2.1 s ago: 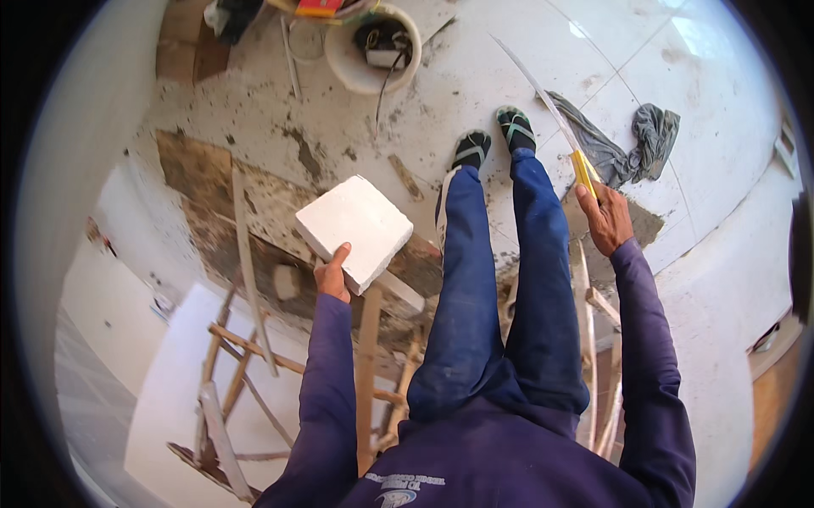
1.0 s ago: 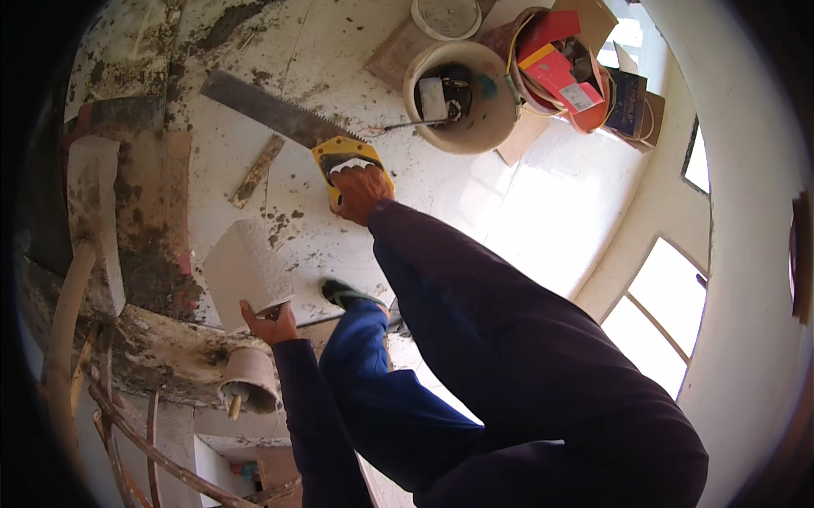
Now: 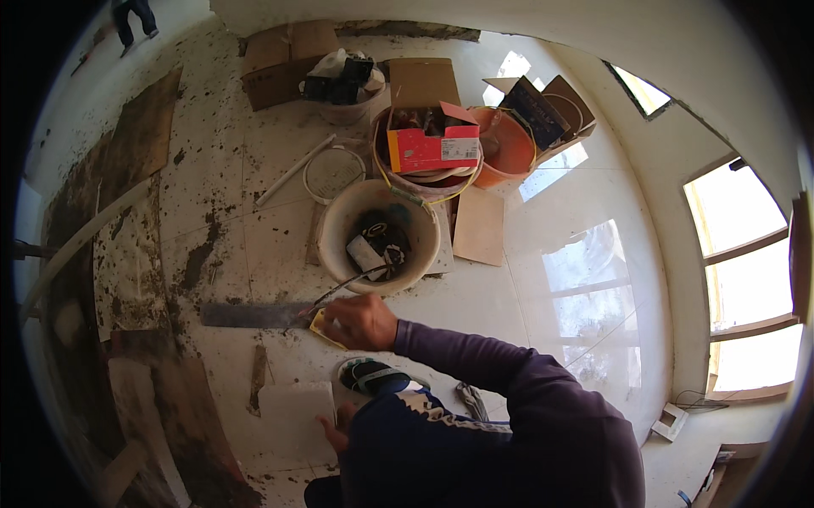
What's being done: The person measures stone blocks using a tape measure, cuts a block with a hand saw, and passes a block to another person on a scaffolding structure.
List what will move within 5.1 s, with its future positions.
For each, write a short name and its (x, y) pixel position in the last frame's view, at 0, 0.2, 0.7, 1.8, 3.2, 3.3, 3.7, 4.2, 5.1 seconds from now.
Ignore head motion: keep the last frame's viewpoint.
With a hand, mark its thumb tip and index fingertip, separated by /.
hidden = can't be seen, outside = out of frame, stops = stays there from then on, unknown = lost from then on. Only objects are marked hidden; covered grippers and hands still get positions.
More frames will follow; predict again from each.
black and yellow tape measure: hidden hidden hidden (298, 434) (307, 464) (311, 467) (312, 465) (281, 451) (278, 448)
left hand: (320, 415)/(341, 407) (326, 403)/(347, 411) (284, 444)/(280, 451) (278, 424)/(287, 409) (288, 454)/(302, 456) (293, 457)/(307, 459) (304, 450)/(313, 453) (280, 435)/(287, 437) (276, 432)/(285, 430)
right hand: (334, 317)/(343, 313) (369, 231)/(368, 212) (375, 229)/(378, 208) (302, 450)/(291, 430) (343, 353)/(353, 338) (342, 364)/(349, 349) (297, 423)/(279, 419) (281, 414)/(271, 413) (277, 411)/(272, 409)

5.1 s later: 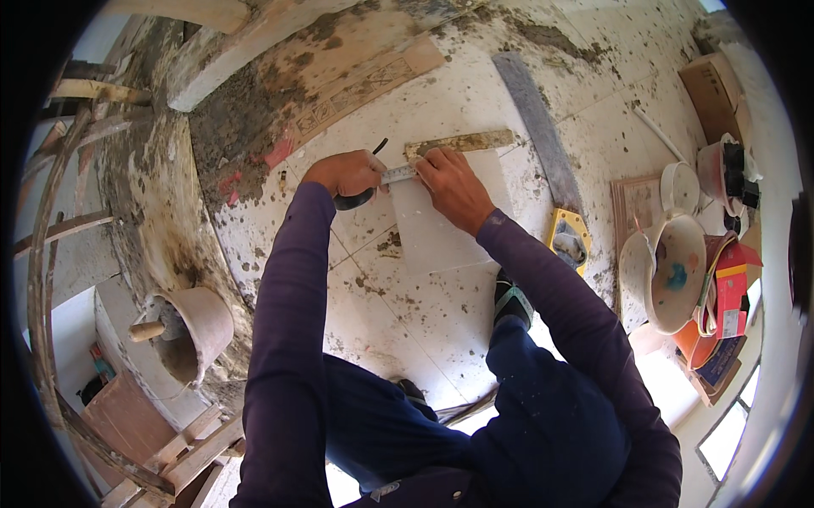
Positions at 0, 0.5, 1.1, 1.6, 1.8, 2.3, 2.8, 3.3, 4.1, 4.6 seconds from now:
black and yellow tape measure: (354, 193) (354, 190) (355, 190) (355, 189) (354, 189) (357, 196) (362, 212) (368, 237) (382, 283) (398, 317)
left hand: (378, 182)/(381, 191) (378, 179)/(383, 190) (379, 178)/(385, 188) (380, 178)/(385, 186) (378, 177)/(383, 185) (379, 183)/(385, 191) (383, 199)/(387, 208) (387, 225)/(393, 232) (400, 269)/(399, 278) (422, 303)/(416, 303)
right hand: (422, 176)/(419, 167) (423, 173)/(418, 164) (428, 176)/(417, 161) (430, 176)/(420, 165) (428, 176)/(418, 167) (427, 177)/(420, 173) (432, 192)/(424, 186) (437, 218)/(427, 211) (443, 265)/(436, 257) (453, 295)/(444, 285)

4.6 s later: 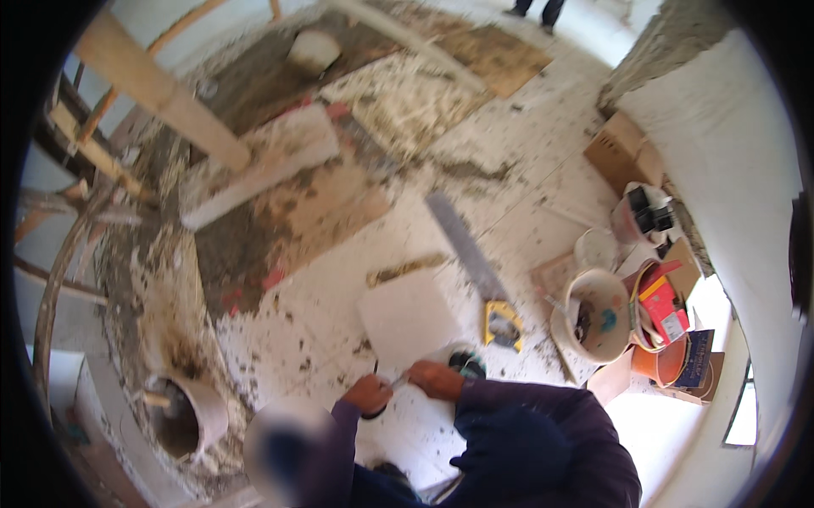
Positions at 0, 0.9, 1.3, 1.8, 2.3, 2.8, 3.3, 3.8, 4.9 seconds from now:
white stone block: (408, 319) (408, 319) (411, 313) (411, 258) (428, 263) (437, 263) stops
hand saw with yellow handle: (476, 267) (474, 269) (478, 266) (471, 258) (521, 305) (443, 284) (441, 292) (438, 300) (438, 300)
black and yellow tape measure: (373, 406) (302, 349) stops
left hand: (391, 393)/(386, 395) (369, 332)/(329, 312) (414, 345)/(393, 335) (384, 283)/(373, 282) (414, 293)/(401, 291) (375, 246)/(368, 241) (390, 236)/(388, 236) (396, 234)/(390, 237) (397, 246)/(383, 231)
right hand: (415, 383)/(406, 376) (480, 345)/(489, 328) (496, 327)/(502, 322) (490, 328)/(501, 329) (547, 383)/(555, 351) (474, 347)/(477, 325) (471, 350)/(473, 331) (464, 360)/(470, 338) (461, 354)/(463, 336)

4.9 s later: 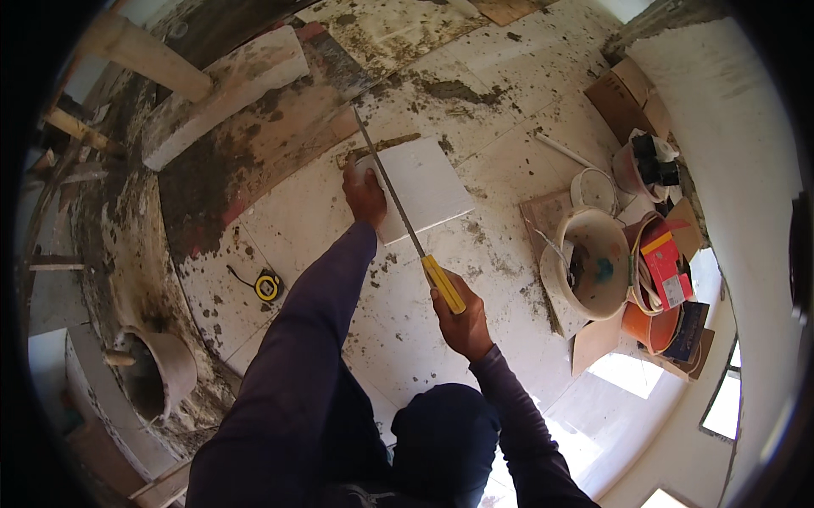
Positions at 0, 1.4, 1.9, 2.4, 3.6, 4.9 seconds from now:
hand saw with yellow handle: (410, 229) (410, 236) (405, 227) (421, 272) (420, 273) (403, 222)
right hand: (435, 293)/(438, 271) (437, 300)/(443, 278) (425, 292)/(430, 269) (455, 346)/(457, 323) (455, 350)/(460, 326) (425, 284)/(430, 263)

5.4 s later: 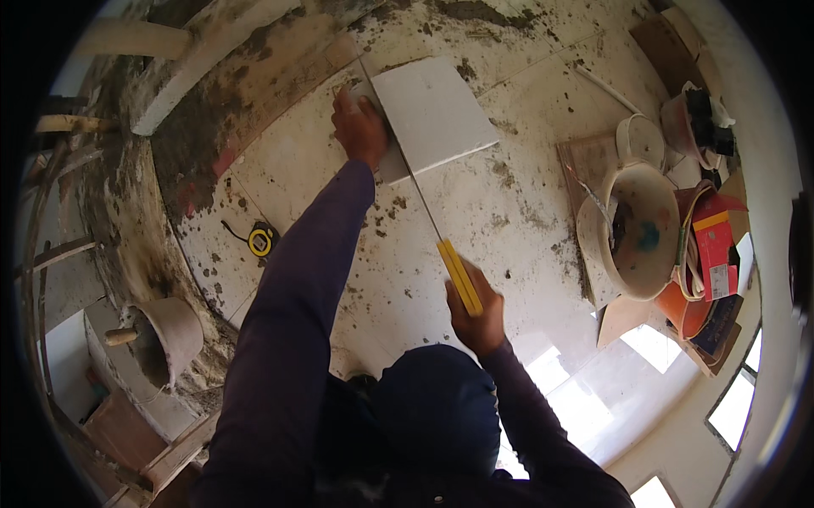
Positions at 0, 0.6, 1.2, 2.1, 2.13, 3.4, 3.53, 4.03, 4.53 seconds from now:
hand saw with yellow handle: (424, 201) (414, 183) (420, 209) (420, 201) (413, 181) (407, 161) (420, 215) (418, 208) (410, 164)
right hand: (448, 283)/(459, 254) (438, 259)/(447, 230) (454, 306)/(461, 276) (453, 291)/(461, 261) (446, 274)/(453, 244) (433, 240)/(441, 217) (453, 298)/(460, 272) (454, 293)/(460, 267) (437, 251)/(444, 226)

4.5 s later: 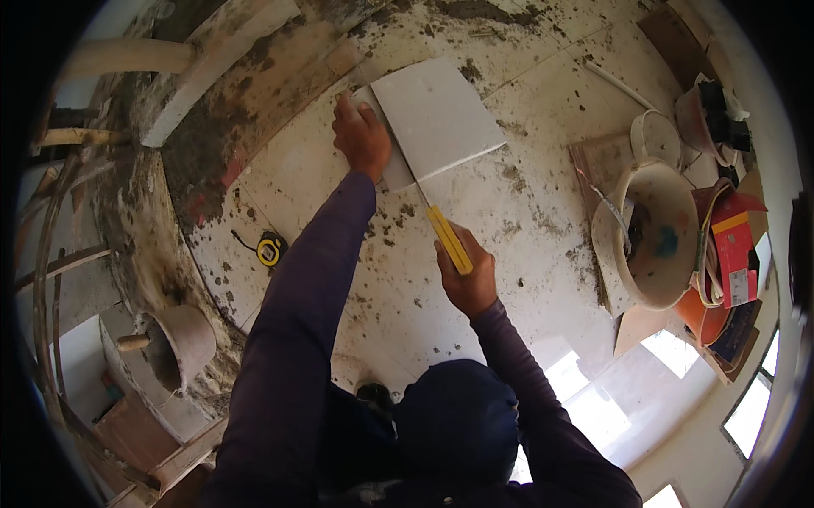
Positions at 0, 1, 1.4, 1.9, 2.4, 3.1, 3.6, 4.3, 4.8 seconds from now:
white stone block: (430, 122) (430, 122) (430, 122) (430, 122) (430, 122) (430, 122) (430, 122) (430, 122) (432, 145)
hand saw with yellow handle: (412, 171) (426, 223) (422, 216) (419, 191) (412, 204) (407, 179) (412, 196) (424, 215) (430, 244)
left hand: (361, 102)/(343, 91) (352, 105)/(335, 94) (354, 106)/(338, 94) (360, 104)/(344, 94) (351, 110)/(336, 99) (357, 111)/(337, 101) (354, 114)/(336, 103) (358, 117)/(341, 105) (367, 135)/(351, 119)
right hand: (442, 260)/(449, 234) (458, 306)/(465, 281) (457, 298)/(463, 274) (449, 277)/(456, 252) (447, 282)/(454, 260) (439, 258)/(446, 239) (446, 275)/(453, 256) (459, 307)/(469, 284) (462, 329)/(469, 307)

